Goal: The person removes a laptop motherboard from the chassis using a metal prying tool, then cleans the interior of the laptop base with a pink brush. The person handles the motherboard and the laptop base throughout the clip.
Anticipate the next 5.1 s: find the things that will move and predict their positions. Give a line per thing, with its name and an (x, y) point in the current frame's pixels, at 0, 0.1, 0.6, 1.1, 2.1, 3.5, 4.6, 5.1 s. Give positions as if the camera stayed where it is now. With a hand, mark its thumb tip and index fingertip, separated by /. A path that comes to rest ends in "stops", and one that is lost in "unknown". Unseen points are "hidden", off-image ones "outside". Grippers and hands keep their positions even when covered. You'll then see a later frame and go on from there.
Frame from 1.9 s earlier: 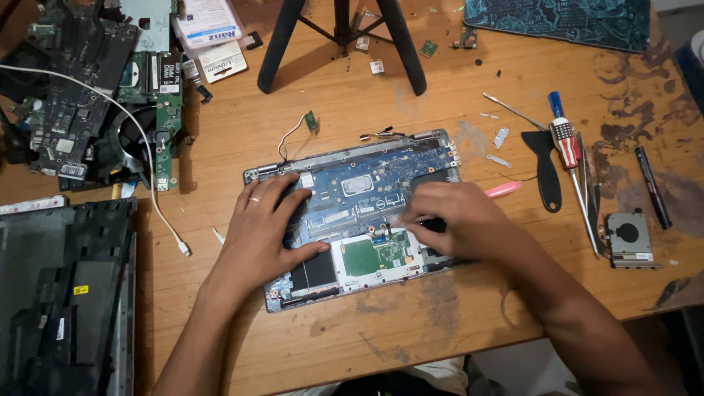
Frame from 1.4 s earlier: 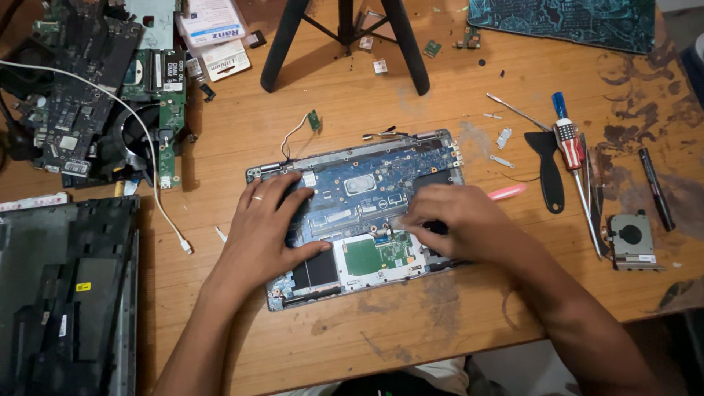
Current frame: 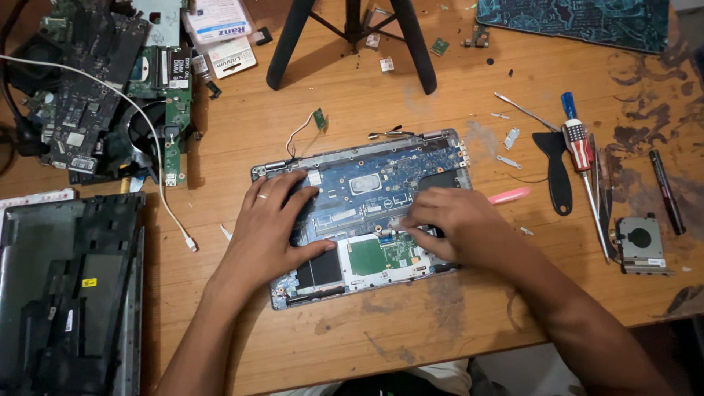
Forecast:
pink toothbrush: (497, 198) (501, 196) (501, 191) (503, 190) (501, 150) (512, 151) (494, 156) (511, 152)
right hand: (410, 233)/(408, 225) (414, 233)/(412, 224) (414, 227)/(419, 221) (414, 229)/(411, 220) (431, 159)/(417, 148) (442, 162)/(423, 153) (426, 164)/(410, 153) (435, 156)/(423, 144)

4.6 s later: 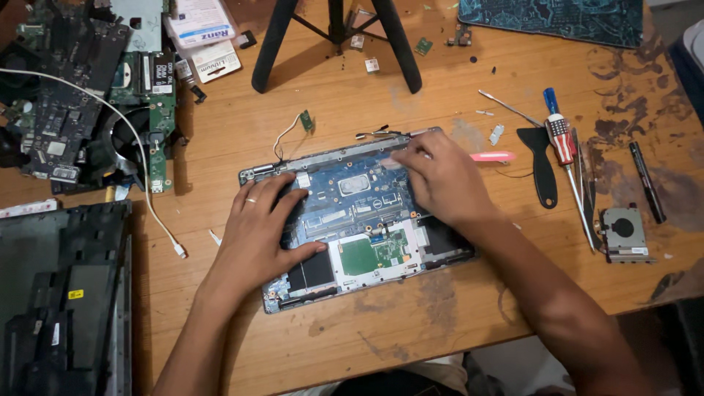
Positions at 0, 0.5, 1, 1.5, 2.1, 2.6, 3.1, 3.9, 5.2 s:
pink toothbrush: (480, 156) (496, 151) (503, 150) (484, 156) (487, 145) (487, 143) (471, 151) (476, 149) (482, 149)
right hand: (413, 165)/(398, 155) (422, 157)/(410, 146) (431, 156)/(414, 146) (420, 166)/(401, 153) (430, 165)/(405, 149) (430, 162)/(402, 149) (419, 170)/(390, 155) (422, 167)/(394, 153) (424, 164)/(398, 151)

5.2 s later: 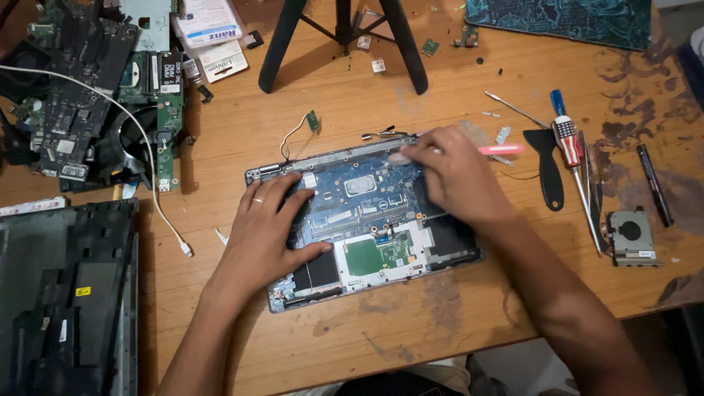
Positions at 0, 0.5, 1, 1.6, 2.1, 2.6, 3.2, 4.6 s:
pink toothbrush: (488, 150) (500, 145) (495, 148) (490, 154) (503, 150) (484, 159) (557, 137) (553, 123)
right hand: (430, 164)/(404, 151) (438, 162)/(413, 147) (431, 163)/(410, 150) (426, 166)/(408, 153) (432, 163)/(414, 149) (419, 168)/(401, 154) (497, 126)/(477, 111) (492, 147)/(468, 143)

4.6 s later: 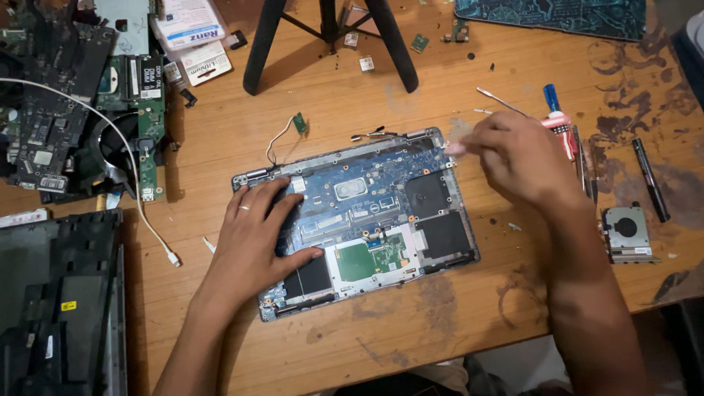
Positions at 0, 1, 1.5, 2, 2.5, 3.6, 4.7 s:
pink toothbrush: (549, 123) (498, 133) (519, 121) (495, 124) (512, 117) (506, 126) (509, 128)
right hand: (487, 148)/(462, 144) (448, 160)/(422, 151) (462, 155)/(437, 149) (451, 167)/(428, 163) (459, 157)/(436, 155) (455, 164)/(437, 162) (454, 173)/(436, 167)

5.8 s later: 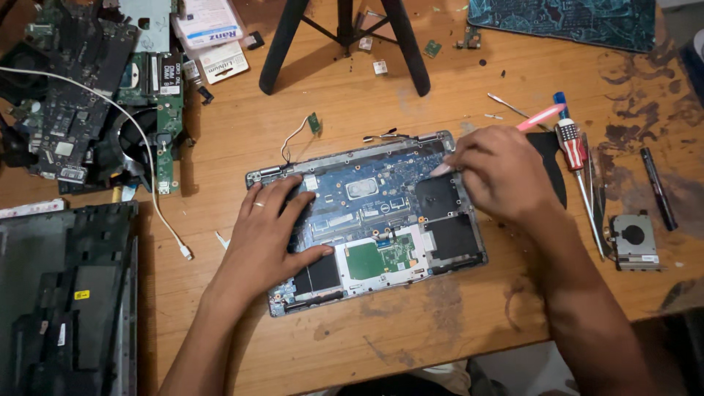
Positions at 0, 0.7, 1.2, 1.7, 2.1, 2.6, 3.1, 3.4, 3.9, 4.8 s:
pink toothbrush: (525, 124) (533, 126) (471, 157) (652, 48) (636, 25) (618, 32) (611, 30) stops
right hand: (469, 170)/(452, 165) (471, 165)/(452, 164) (426, 206)/(410, 210) (640, 68)/(640, 52) (634, 38)/outside (619, 49)/outside (616, 36)/outside (614, 39)/(624, 4) (622, 34)/outside (614, 45)/outside

